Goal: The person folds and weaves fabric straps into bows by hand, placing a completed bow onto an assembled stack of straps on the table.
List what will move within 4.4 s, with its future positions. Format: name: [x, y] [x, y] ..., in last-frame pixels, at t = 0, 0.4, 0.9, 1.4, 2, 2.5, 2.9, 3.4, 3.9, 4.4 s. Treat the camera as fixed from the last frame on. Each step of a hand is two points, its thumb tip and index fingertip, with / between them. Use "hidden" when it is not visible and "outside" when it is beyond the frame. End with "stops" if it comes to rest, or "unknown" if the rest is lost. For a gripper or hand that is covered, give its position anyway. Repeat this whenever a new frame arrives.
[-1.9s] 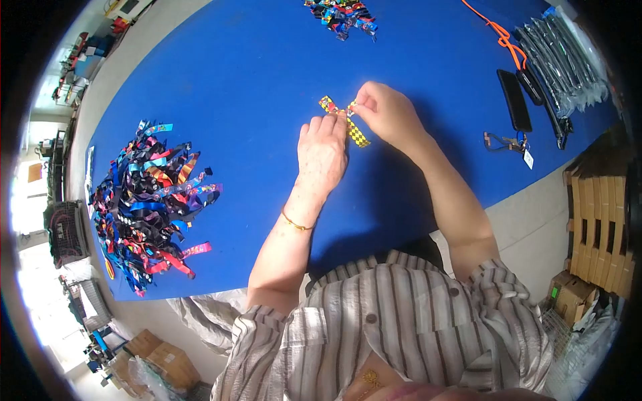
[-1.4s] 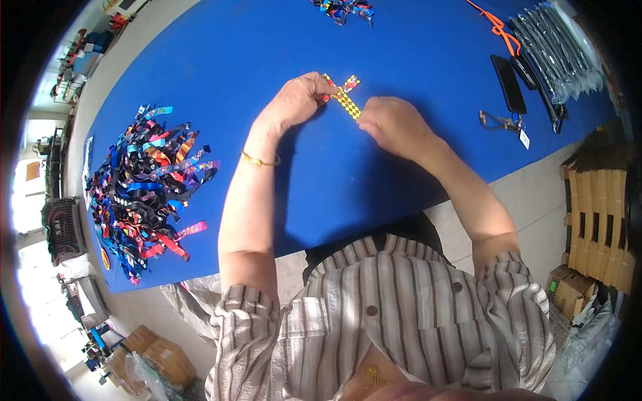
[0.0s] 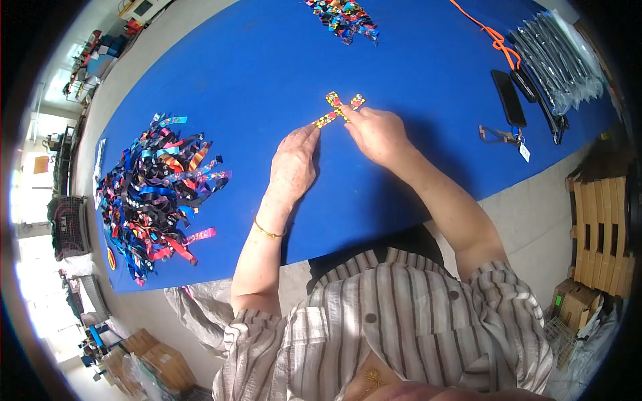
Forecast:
left hand: [306, 150]/[316, 130] [302, 150]/[315, 131] [300, 137]/[313, 118] [335, 123]/[342, 107] [339, 126]/[343, 111] [339, 129]/[346, 110] [340, 130]/[347, 109] [341, 129]/[347, 110] stops
right hand: [350, 126]/[345, 109] [356, 126]/[347, 108] [359, 126]/[344, 108] [358, 124]/[349, 112] [372, 133]/[374, 134] [336, 94]/[336, 86] [328, 89]/[335, 85] [356, 96]/[363, 91] stops

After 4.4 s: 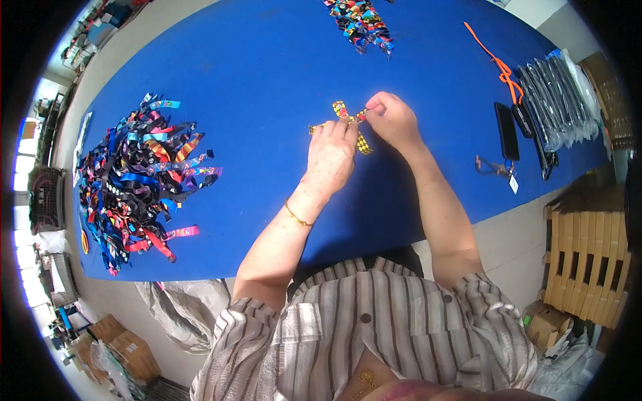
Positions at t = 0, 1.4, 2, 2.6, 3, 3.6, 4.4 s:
yellow checkered ribbon bow: [350, 119] [352, 121] [354, 122] [356, 123] [352, 122] [356, 113] [361, 112]
left hand: [348, 140]/[354, 122] [353, 149]/[360, 128] [359, 170]/[375, 148] [348, 151]/[357, 132] [326, 118]/[324, 109] [353, 119]/[350, 119] [359, 115]/[359, 121]

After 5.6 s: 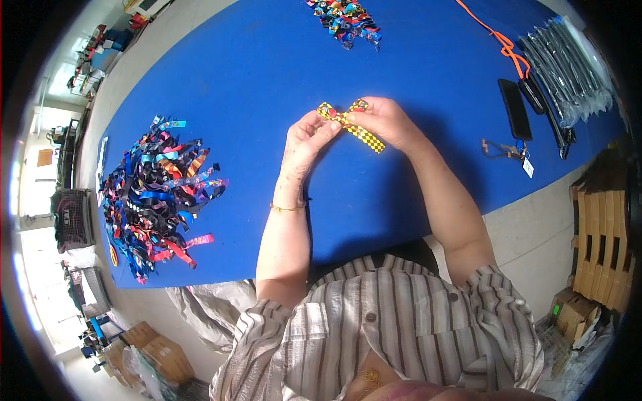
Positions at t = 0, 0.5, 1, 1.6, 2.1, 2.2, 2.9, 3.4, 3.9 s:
yellow checkered ribbon bow: [342, 118] [338, 120] [345, 126] [354, 128] [344, 121] [344, 121] [348, 118] [358, 107] [353, 112]
left hand: [336, 123]/[338, 116] [336, 121]/[334, 113] [343, 125]/[341, 119] [354, 131]/[350, 131] [341, 120]/[335, 123] [342, 121]/[336, 125] [345, 121]/[342, 121] [330, 118]/[339, 124] [320, 117]/[330, 124]
right hand: [350, 116]/[348, 119] [350, 109]/[349, 114] [352, 107]/[349, 110] [351, 111]/[349, 113] [352, 118]/[351, 116] [353, 115]/[352, 114] [356, 118]/[358, 116] [367, 104]/[368, 106] [363, 108]/[363, 112]

